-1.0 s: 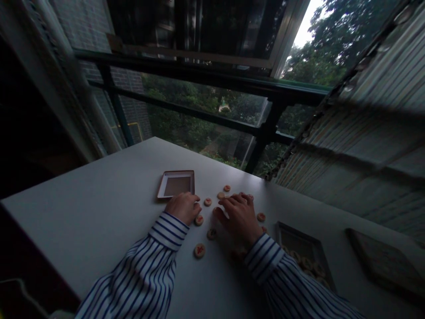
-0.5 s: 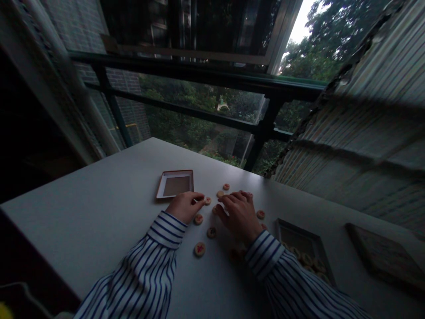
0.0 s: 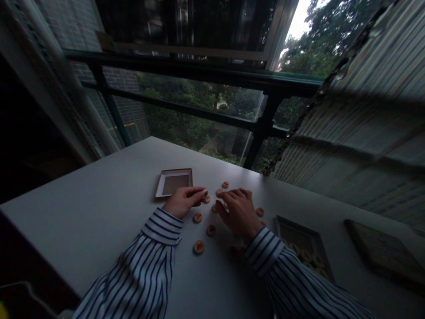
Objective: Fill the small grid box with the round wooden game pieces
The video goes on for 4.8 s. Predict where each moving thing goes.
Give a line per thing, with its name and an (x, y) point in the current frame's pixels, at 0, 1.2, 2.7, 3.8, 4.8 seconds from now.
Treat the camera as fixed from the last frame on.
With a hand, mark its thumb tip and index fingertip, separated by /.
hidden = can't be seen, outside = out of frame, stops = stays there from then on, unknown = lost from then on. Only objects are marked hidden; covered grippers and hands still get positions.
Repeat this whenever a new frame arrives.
left hand: (207, 193)/(207, 190) (211, 201)/(212, 199) (201, 198)/(202, 198) (213, 199)/(214, 187) (214, 195)/(216, 188)
right hand: (219, 203)/(216, 198) (212, 206)/(211, 200) (221, 193)/(221, 195) (220, 189)/(218, 188) (214, 194)/(212, 192)

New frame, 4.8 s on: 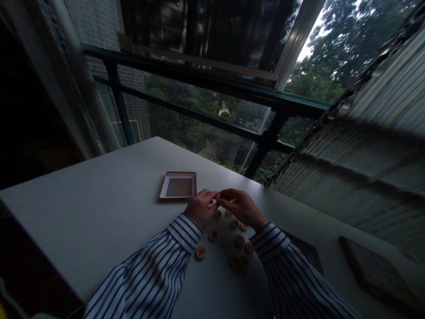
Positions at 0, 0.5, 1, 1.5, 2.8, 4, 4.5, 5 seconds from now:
round wooden piece with dark character: hidden hidden hidden hidden (220, 199) (223, 220) stops
left hand: (218, 202)/(221, 195) (211, 200)/(213, 189) (209, 199)/(211, 189) (211, 201)/(214, 192) (221, 205)/(221, 196) (224, 225)/(224, 221) (225, 226)/(224, 222) (216, 198)/(217, 196)
right hand: (219, 200)/(217, 198) (221, 198)/(221, 198) (218, 200)/(219, 201) (230, 205)/(228, 204) (225, 196)/(220, 197) (240, 207)/(237, 205) (236, 208)/(236, 209) (236, 209)/(236, 209)

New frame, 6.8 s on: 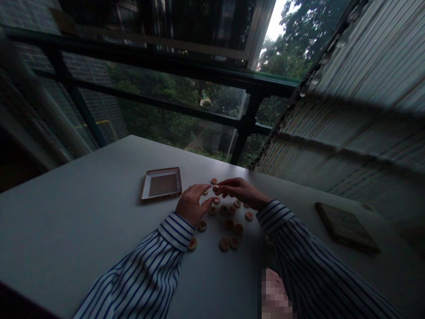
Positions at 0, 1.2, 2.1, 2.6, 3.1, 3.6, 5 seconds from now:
round wooden piece with dark character: (216, 190) (215, 195) (238, 209) (264, 217) (284, 218) (284, 224) (281, 222)
left hand: (213, 198)/(212, 187) (216, 200)/(215, 193) (238, 214)/(239, 205) (265, 223)/(266, 214) (283, 224)/(283, 217) (286, 231)/(280, 223) (282, 224)/(274, 219)
right hand: (220, 188)/(214, 190) (239, 190)/(231, 190) (286, 206)/(271, 202) (298, 218)/(282, 210) (299, 222)/(287, 218) (296, 229)/(286, 226) (292, 236)/(282, 224)

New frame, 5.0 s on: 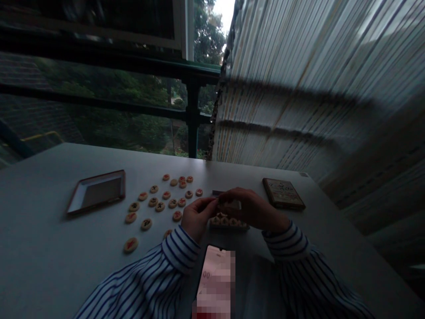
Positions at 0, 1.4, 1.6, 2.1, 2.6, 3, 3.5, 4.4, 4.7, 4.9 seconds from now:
round wooden piece with dark character: (218, 201) (242, 201) (241, 202) (241, 202) (240, 202) stops
left hand: (218, 202)/(217, 200) (209, 212)/(213, 204) stops
right hand: (224, 211)/(218, 203) (241, 205)/(240, 204) (241, 206)/(239, 205) (241, 207)/(240, 206) (242, 205)/(238, 204) (243, 206)/(239, 206) (245, 206)/(239, 206) (246, 202)/(241, 200) (245, 202)/(241, 199) (245, 197)/(240, 194)

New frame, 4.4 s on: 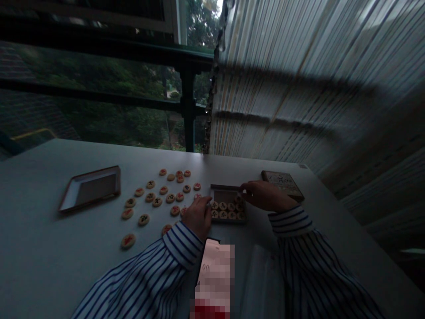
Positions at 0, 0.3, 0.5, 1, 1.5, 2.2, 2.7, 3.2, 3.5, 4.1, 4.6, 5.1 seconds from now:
left hand: (208, 207)/(212, 198) (208, 207)/(212, 198) (209, 206)/(212, 197) (211, 203)/(214, 198) (203, 193)/(203, 187) (131, 173)/(134, 171) (154, 192)/(154, 185) (168, 200)/(175, 192) (169, 199)/(178, 192) (170, 199)/(176, 189) (172, 197)/(177, 184) (171, 195)/(175, 182)
right hand: (244, 195)/(240, 193) (244, 194)/(239, 192) (243, 189)/(239, 187) (242, 184)/(238, 180) (242, 182)/(235, 178) (226, 185)/(221, 180) (185, 198)/(183, 196) (186, 201)/(180, 196) (188, 201)/(182, 195) (188, 201)/(183, 197) (187, 202)/(182, 196) (191, 195)/(187, 192)

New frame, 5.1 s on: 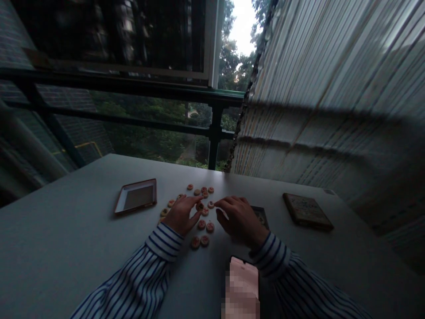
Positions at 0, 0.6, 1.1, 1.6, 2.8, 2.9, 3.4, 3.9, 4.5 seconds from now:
round wooden piece with dark character: (199, 206) (221, 210) (234, 217) (233, 219) (233, 219) (234, 219) (234, 219) (233, 218) (235, 214)
left hand: (200, 210)/(203, 198) (220, 215)/(224, 203) (232, 222)/(233, 210) (234, 224)/(231, 212) (234, 220)/(230, 217) stops
right hand: (219, 211)/(214, 208) (243, 211)/(239, 208) (242, 216)/(238, 217) (237, 220)/(234, 219) (238, 222)/(234, 222) (237, 222)/(234, 222) (238, 220)/(233, 221) (237, 223)/(234, 221) (238, 222)/(236, 217)

